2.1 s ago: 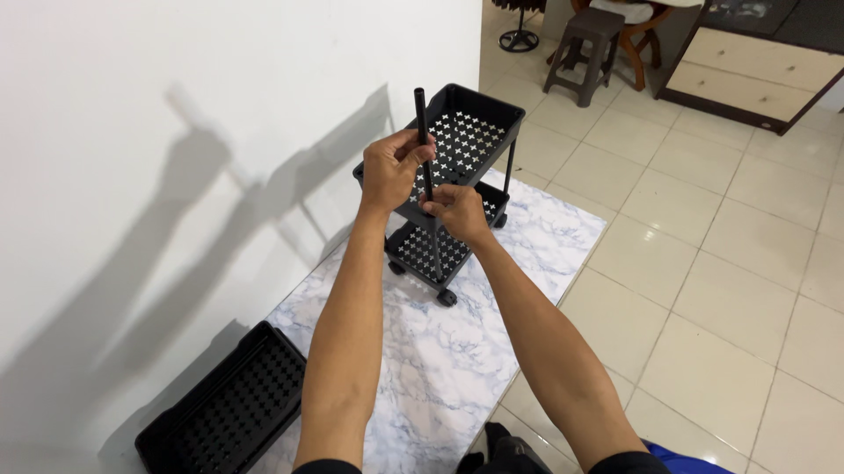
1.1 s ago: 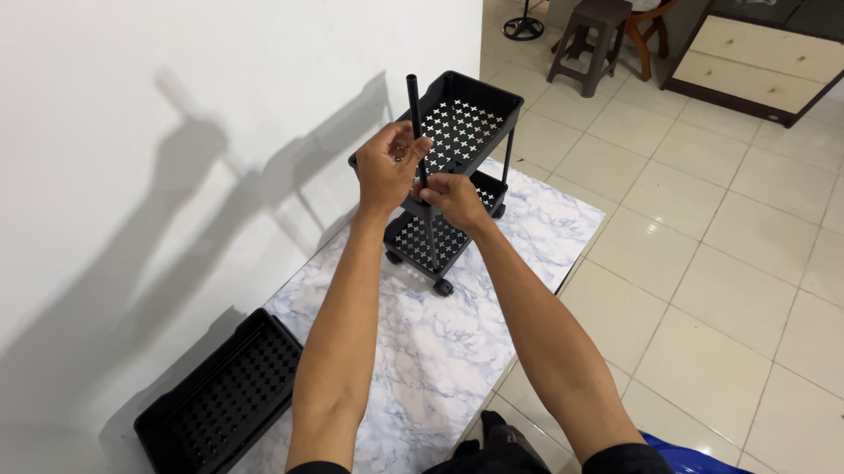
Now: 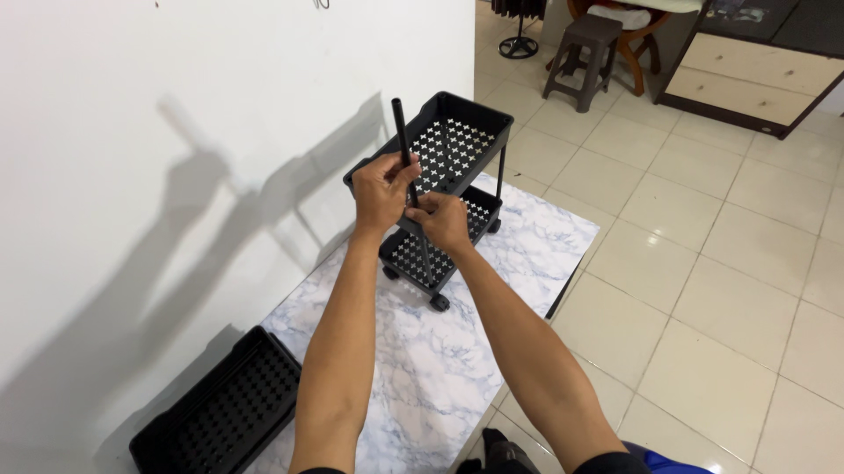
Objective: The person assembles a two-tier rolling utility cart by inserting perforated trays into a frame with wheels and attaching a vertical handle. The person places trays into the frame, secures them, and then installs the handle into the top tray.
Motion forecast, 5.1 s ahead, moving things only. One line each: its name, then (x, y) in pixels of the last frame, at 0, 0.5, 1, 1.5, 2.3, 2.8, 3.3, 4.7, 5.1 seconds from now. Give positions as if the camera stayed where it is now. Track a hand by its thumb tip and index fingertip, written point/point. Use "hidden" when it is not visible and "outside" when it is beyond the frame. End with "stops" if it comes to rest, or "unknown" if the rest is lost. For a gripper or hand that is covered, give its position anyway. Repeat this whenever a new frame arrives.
black two-tier rolling cart: (437, 188) (439, 190) (438, 192) (433, 194) (411, 191) (404, 194) (398, 198) (398, 203) (389, 201)
black tube pole: (405, 153) (410, 154) (401, 159) (403, 164) (448, 136) (449, 128) (452, 118) (437, 142) (441, 133)
left hand: (424, 167)/(415, 159) (424, 162)/(414, 156) (412, 169)/(410, 162) (361, 202)/(368, 193) (366, 220)/(376, 205) (376, 232)/(383, 217) (382, 243)/(393, 224) (370, 233)/(374, 211) (461, 148)/(443, 128)
right hand: (410, 212)/(414, 205) (414, 212)/(411, 206) (405, 216)/(410, 208) (402, 230)/(410, 219) (442, 213)/(439, 195) (449, 205)/(446, 192) (456, 199)/(447, 186) (447, 209)/(433, 198) (445, 208)/(438, 204)

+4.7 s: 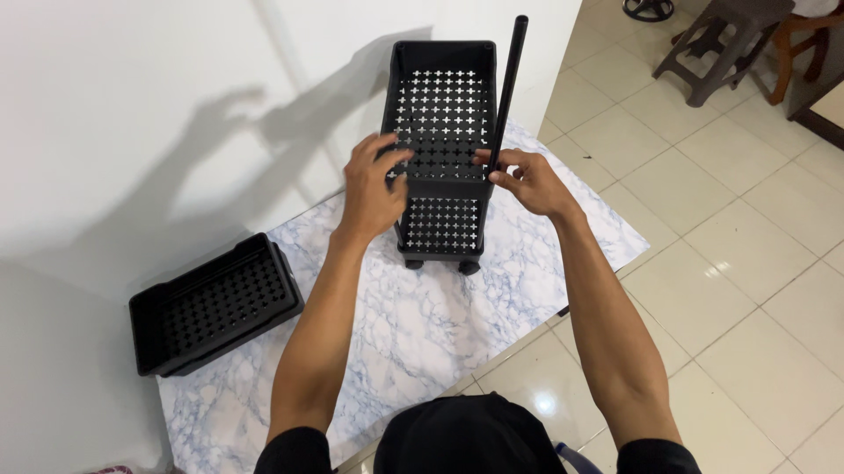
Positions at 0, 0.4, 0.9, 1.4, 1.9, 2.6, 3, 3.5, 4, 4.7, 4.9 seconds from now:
left hand: (398, 177)/(410, 155) (526, 114)/(514, 83) (517, 111)/(516, 93) (518, 103)/(508, 94) (523, 114)/(510, 88) (517, 117)/(513, 96) (513, 121)/(513, 104) (506, 133)/(502, 121) (515, 135)/(504, 111) (504, 131)/(502, 114) (471, 153)/(470, 141)

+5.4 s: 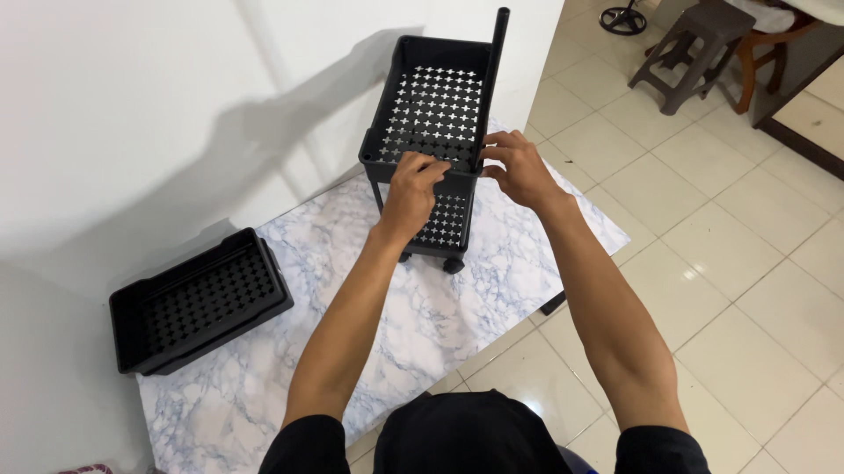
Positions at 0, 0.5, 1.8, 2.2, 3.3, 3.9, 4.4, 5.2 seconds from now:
black two-tier rolling cart: (433, 149) (440, 152) (426, 156) (428, 151) (433, 156) (455, 164) stops
black tube pole: (491, 88) (434, 112) (296, 71) (299, 57) (337, 49) (343, 61) stops
left hand: (435, 174)/(449, 163) (398, 183)/(406, 165) (341, 159)/(329, 127) (370, 154)/(330, 126) (397, 147)/(354, 122) (382, 195)/(370, 181) (262, 298)/(262, 294) (181, 335)/(168, 317)
right hand: (481, 173)/(473, 158) (447, 196)/(447, 180) (502, 169)/(505, 160) (487, 181)/(491, 171) (439, 210)/(439, 179) (424, 235)/(428, 222) (338, 329)/(335, 323) (250, 348)/(240, 327)

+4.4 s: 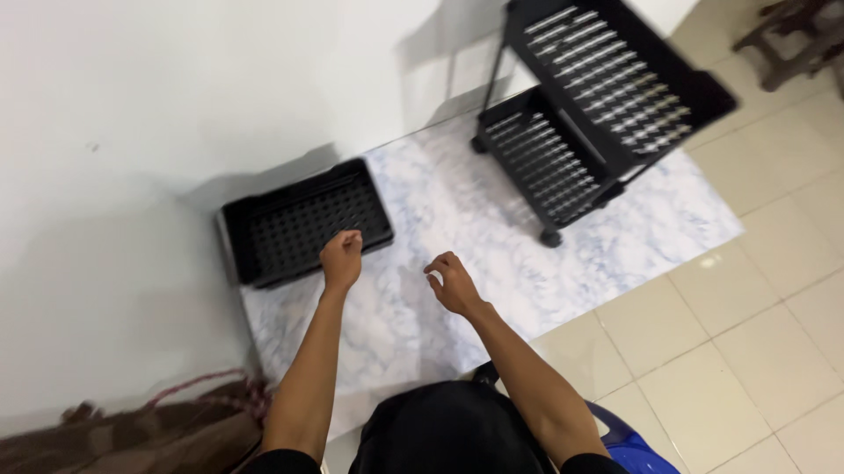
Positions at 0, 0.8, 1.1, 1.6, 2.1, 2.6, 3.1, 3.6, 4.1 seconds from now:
black tube pole: hidden (300, 226) (300, 226) (304, 232) (353, 232) (439, 255) (493, 251) (536, 195) (615, 98)
left hand: (359, 236)/(358, 233) (270, 262)/(258, 243) (267, 263)/(259, 237) (262, 264)/(265, 246) (306, 261)/(313, 248) (396, 278)/(404, 272) (438, 251)/(439, 243) (533, 168)/(535, 164) (661, 143)/(657, 132)
right hand: (430, 277)/(427, 271) (345, 283)/(338, 262) (337, 284)/(336, 263) (328, 276)/(332, 256) (363, 224)/(378, 195) (451, 245)/(461, 228) (550, 256)/(557, 246) (574, 249)/(572, 243) (613, 192)/(622, 180)

